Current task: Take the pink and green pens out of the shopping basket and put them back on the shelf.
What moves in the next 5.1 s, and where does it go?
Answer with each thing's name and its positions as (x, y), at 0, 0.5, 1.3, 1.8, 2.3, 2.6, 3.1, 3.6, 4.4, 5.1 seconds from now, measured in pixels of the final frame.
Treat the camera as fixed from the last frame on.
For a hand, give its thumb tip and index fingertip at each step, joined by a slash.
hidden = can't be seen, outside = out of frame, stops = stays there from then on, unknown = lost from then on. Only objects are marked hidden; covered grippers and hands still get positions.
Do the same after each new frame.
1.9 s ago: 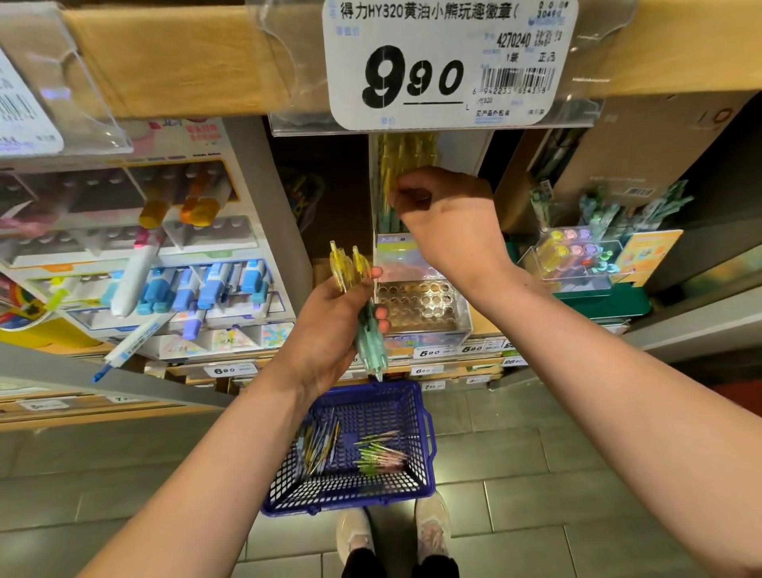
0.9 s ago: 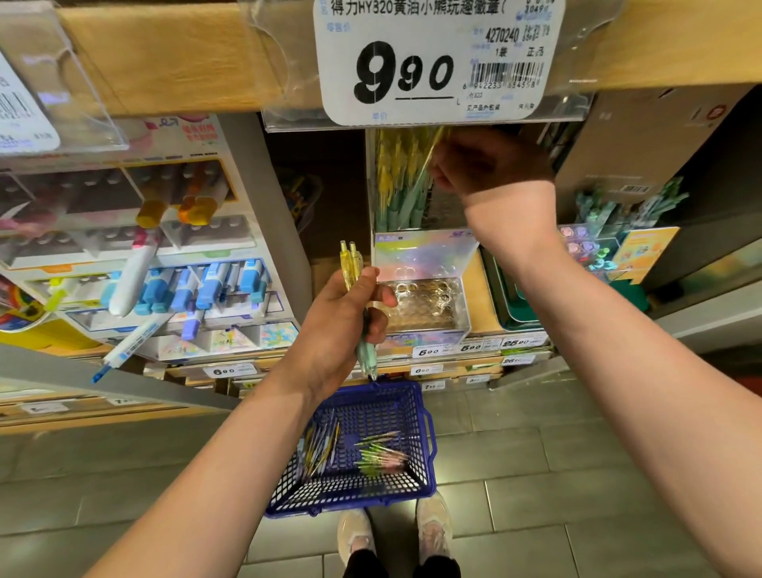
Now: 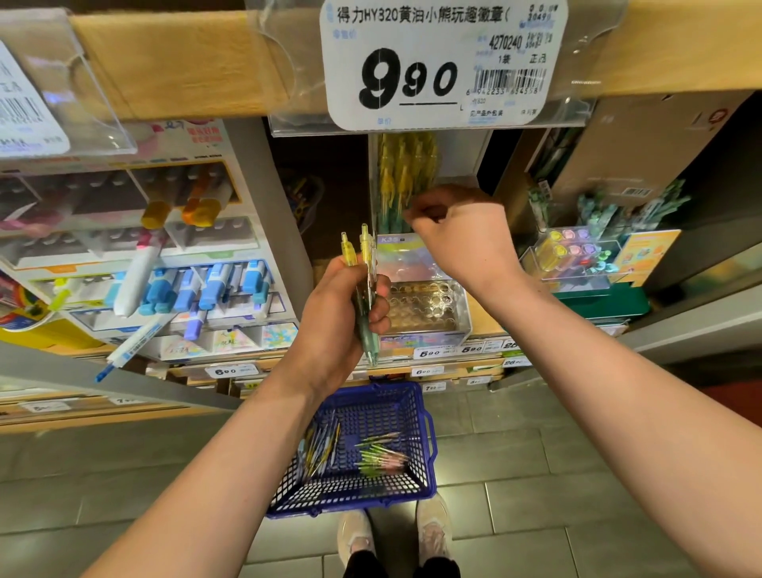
yellow and teal pen: (369, 274) (409, 242) (415, 196) (414, 196) (414, 196) (414, 196) (414, 196) (414, 196) hidden hidden
yellow and teal pen: hidden (373, 287) (376, 280) (400, 263) (455, 181) (433, 188) (429, 198) (429, 198) hidden hidden
left hand: (370, 269)/(368, 264) (381, 256)/(401, 251) (377, 260)/(386, 256) (406, 257)/(408, 256) (393, 262)/(399, 263) (388, 263)/(396, 263) (388, 262)/(395, 262) (342, 327)/(348, 329) (308, 457)/(313, 456) (335, 436)/(338, 440)
right hand: (414, 212)/(407, 217) (428, 211)/(426, 216) (424, 189)/(421, 192) (409, 238)/(406, 241) (485, 151)/(476, 160) (449, 172)/(447, 168) (441, 211)/(446, 232) (398, 324)/(392, 313) (343, 459)/(342, 451) (363, 441)/(365, 435)

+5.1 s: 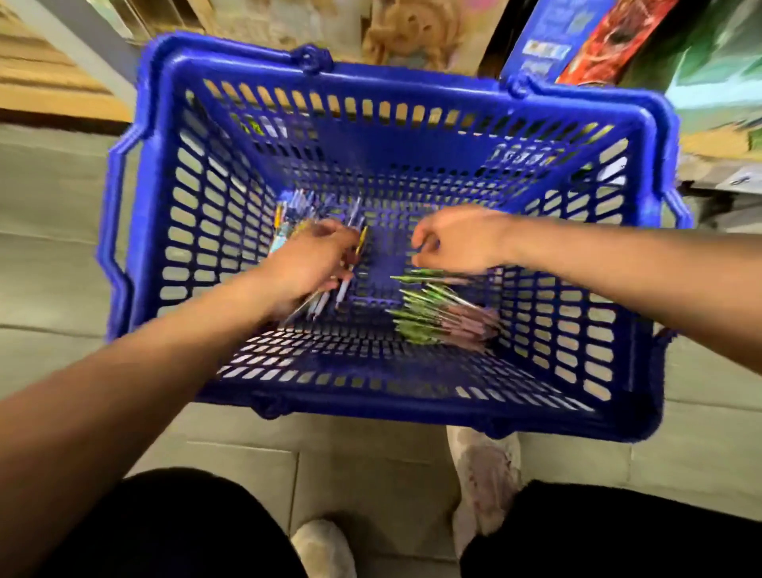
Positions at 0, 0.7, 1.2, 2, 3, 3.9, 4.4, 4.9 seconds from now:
bunch of pink and green pens: hidden hidden hidden (344, 218) (355, 238) (354, 234) (341, 229) (341, 238)
pink and green pen: (435, 273) (443, 263) (364, 230) hidden hidden hidden hidden hidden
pink and green pen: (431, 280) (431, 280) (431, 280) (348, 221) hidden hidden hidden hidden
left hand: (357, 234)/(362, 244) (383, 244)/(385, 256) (381, 218)/(388, 225) (360, 194)/(366, 207) (374, 210)/(382, 231) (374, 207)/(378, 231) (359, 220)/(356, 236) (368, 221)/(369, 229)
right hand: (422, 263)/(427, 256) (464, 259)/(456, 257) (409, 261)/(409, 255) (394, 264)/(400, 260) (384, 231)/(380, 232) (366, 244)/(372, 241) (447, 288)/(446, 282) (450, 271)/(449, 278)

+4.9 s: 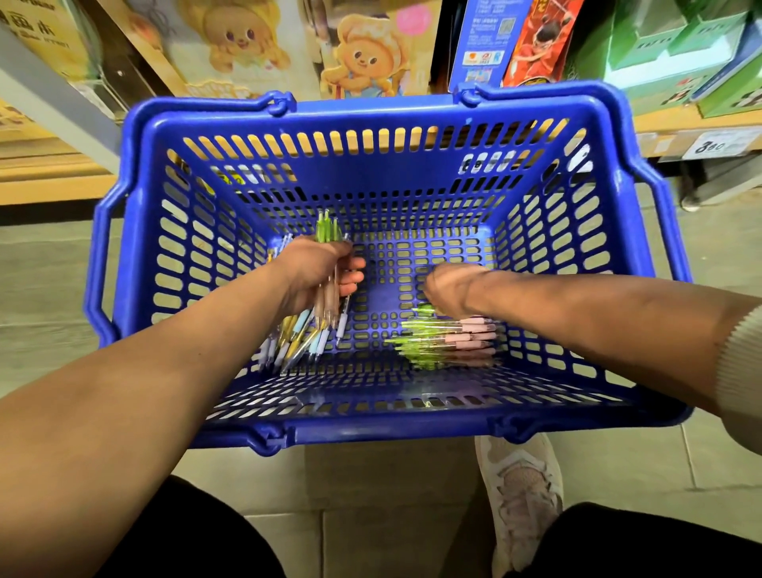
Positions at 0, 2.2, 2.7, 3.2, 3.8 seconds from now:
bunch of pink and green pens: (327, 268) (339, 265) (335, 254) (341, 269) (338, 257)
pink and green pen: hidden hidden (383, 282) (353, 277) hidden
pink and green pen: hidden hidden (444, 322) (444, 322) (406, 288)
left hand: (351, 247)/(354, 256) (359, 252)/(356, 257) (355, 240)/(353, 247) (362, 245)/(363, 257) (361, 235)/(357, 246)

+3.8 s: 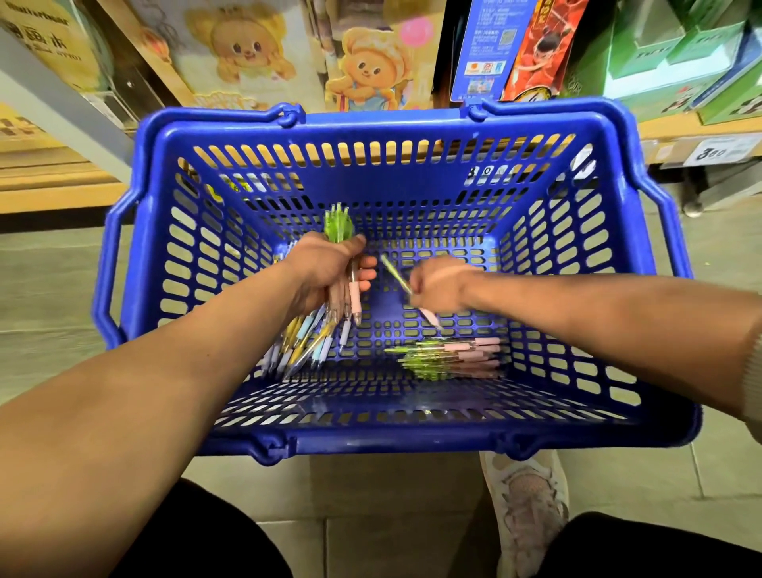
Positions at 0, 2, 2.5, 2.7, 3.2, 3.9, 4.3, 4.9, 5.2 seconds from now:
pink and green pen: hidden (425, 343) (358, 254) (355, 261) hidden hidden hidden hidden hidden
pink and green pen: hidden hidden hidden hidden hidden (411, 290) (415, 246) hidden hidden
left hand: (365, 241)/(362, 251) (358, 237)/(359, 243) (354, 236)/(355, 253) (359, 237)/(356, 254) (355, 248)/(352, 257) (365, 242)/(363, 247) (374, 236)/(379, 246) unknown
right hand: (416, 297)/(424, 302) (427, 336)/(425, 335) (357, 262)/(357, 249) (357, 262)/(351, 250) unknown

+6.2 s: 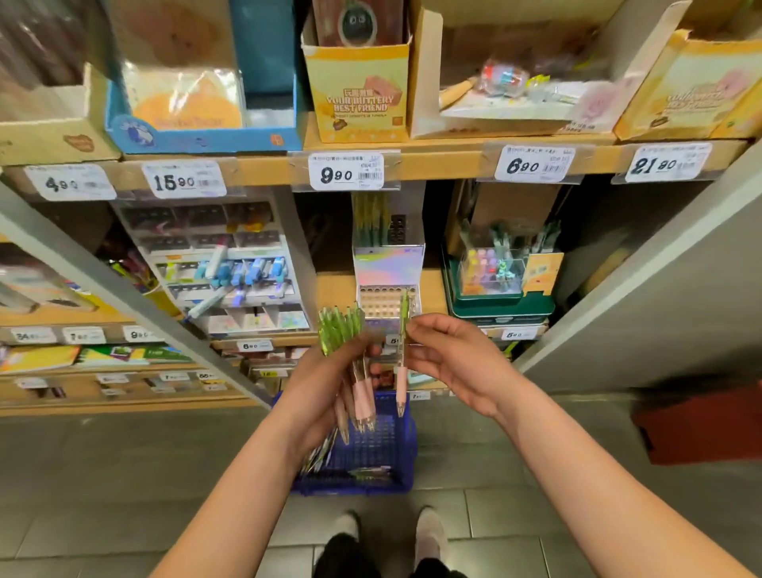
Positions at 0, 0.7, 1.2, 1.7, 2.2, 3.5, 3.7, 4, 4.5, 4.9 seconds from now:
bunch of pink and green pens: (350, 369) (368, 294) (372, 292) (374, 292) (374, 284) (375, 285) (373, 280) (375, 283) stops
pink and green pen: (402, 352) (408, 248) (402, 189) (393, 215) (391, 206) stops
pink and green pen: hidden hidden hidden hidden (385, 275) (397, 213) stops
pink and green pen: hidden hidden hidden hidden hidden (391, 278) (388, 272) (404, 240) (417, 193) (406, 210)
left hand: (368, 339)/(377, 342) (382, 275)/(387, 281) (385, 274)/(389, 278) (388, 275)/(391, 279) (388, 265)/(395, 269) (389, 264)/(398, 268) (387, 257)/(399, 263) (387, 258)/(398, 266) (392, 261)/(398, 267) (393, 262)/(401, 270)
right hand: (408, 330)/(402, 326) (422, 237)/(417, 237) (411, 183)/(409, 180) (395, 204)/(393, 200) (386, 260)/(385, 266) (404, 216)/(402, 230) (394, 248)/(392, 251) (413, 226)/(411, 224) (423, 182)/(422, 180) (407, 201)/(409, 198)

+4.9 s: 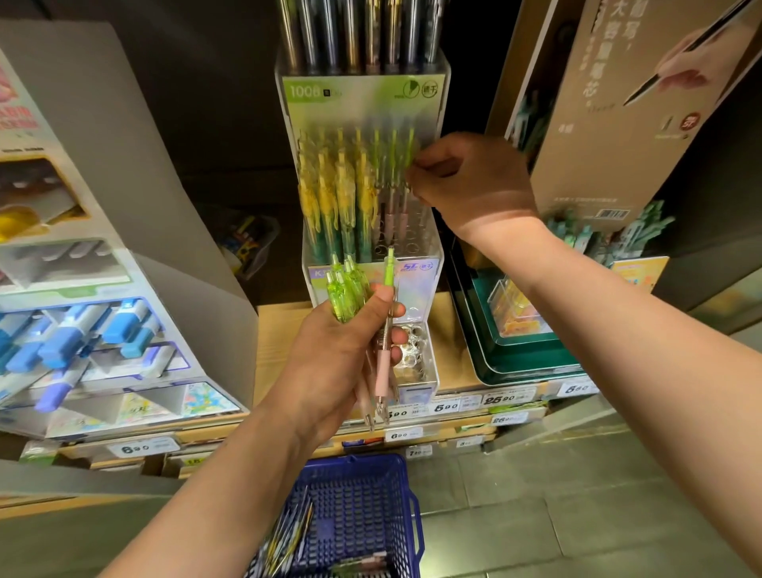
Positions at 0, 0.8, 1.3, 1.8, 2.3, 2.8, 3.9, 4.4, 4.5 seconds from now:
bunch of pink and green pens: (358, 336) (358, 331) (358, 327) (366, 320) (372, 329) (365, 349) (356, 338) (355, 341) (353, 345)
pink and green pen: (386, 331) (457, 173) (448, 127) (425, 182) (425, 181) (425, 181) (425, 181) (425, 181) hidden
pink and green pen: hidden hidden hidden (387, 297) (400, 298) (408, 145) (380, 196) stops
pink and green pen: hidden hidden hidden hidden hidden hidden (379, 307) (429, 180) (434, 140)
left hand: (387, 289)/(401, 303) (375, 286)/(387, 277) (382, 275)/(395, 275) (396, 273)/(401, 271) (406, 277)/(418, 269) (390, 294)/(390, 293) (376, 278)/(410, 286) (376, 284)/(399, 295) (376, 287)/(392, 304)
right hand: (406, 168)/(408, 164) (481, 136)/(482, 129) (460, 97)/(463, 92) (425, 172)/(429, 168) (404, 248)/(403, 248) (421, 118)/(417, 118) (378, 271)/(366, 277) (445, 150)/(448, 141) (449, 119)/(451, 115)

